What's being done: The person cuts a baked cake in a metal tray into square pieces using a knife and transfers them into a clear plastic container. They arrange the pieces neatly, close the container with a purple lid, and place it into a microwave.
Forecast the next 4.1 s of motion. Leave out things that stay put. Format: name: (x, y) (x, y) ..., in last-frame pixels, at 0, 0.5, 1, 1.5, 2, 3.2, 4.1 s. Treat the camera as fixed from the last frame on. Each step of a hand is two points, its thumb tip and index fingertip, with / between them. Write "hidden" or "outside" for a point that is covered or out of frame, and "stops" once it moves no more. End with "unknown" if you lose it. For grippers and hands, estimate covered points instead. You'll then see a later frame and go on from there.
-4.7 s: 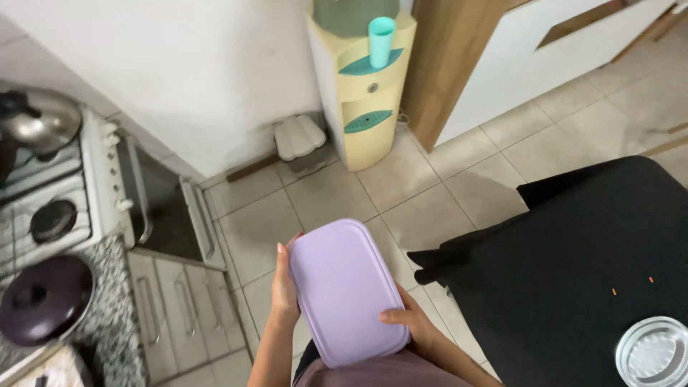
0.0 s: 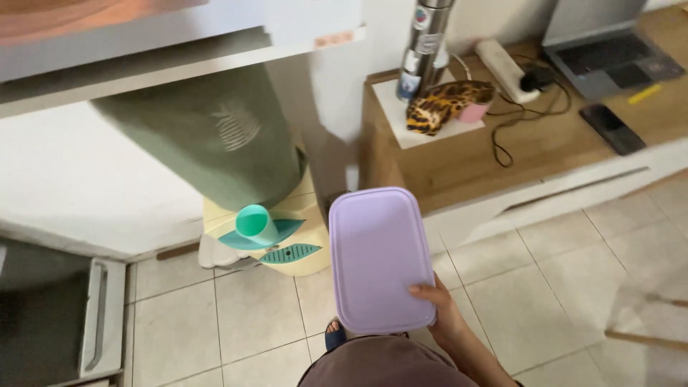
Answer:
plastic container with purple lid: (381, 259) (451, 283) (464, 280) (434, 288) (472, 261) (429, 273) (636, 297)
right hand: (412, 290)/(401, 265) (477, 324)/(472, 293) (492, 325)/(487, 293) (471, 343)/(463, 295) (499, 326)/(489, 296) (467, 322)/(446, 298) (658, 338)/(636, 326)

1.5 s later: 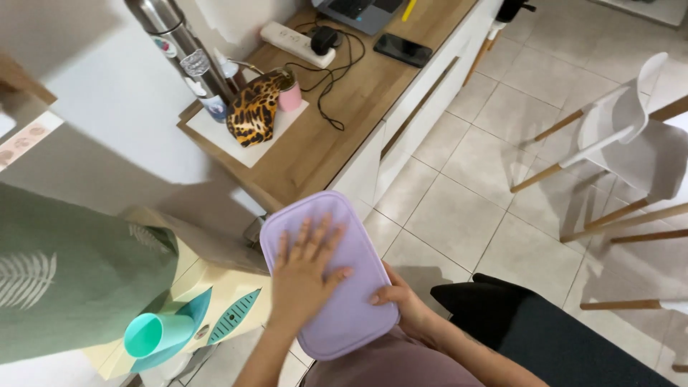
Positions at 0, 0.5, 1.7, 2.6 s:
plastic container with purple lid: (329, 274) (341, 231) (320, 263) (477, 170)
left hand: (349, 271)/(337, 225) (394, 342)/(397, 282) (95, 271)/(88, 255) unknown
right hand: (376, 300)/(359, 260) (388, 271)/(372, 250) (367, 284)/(348, 272) (501, 193)/(490, 190)

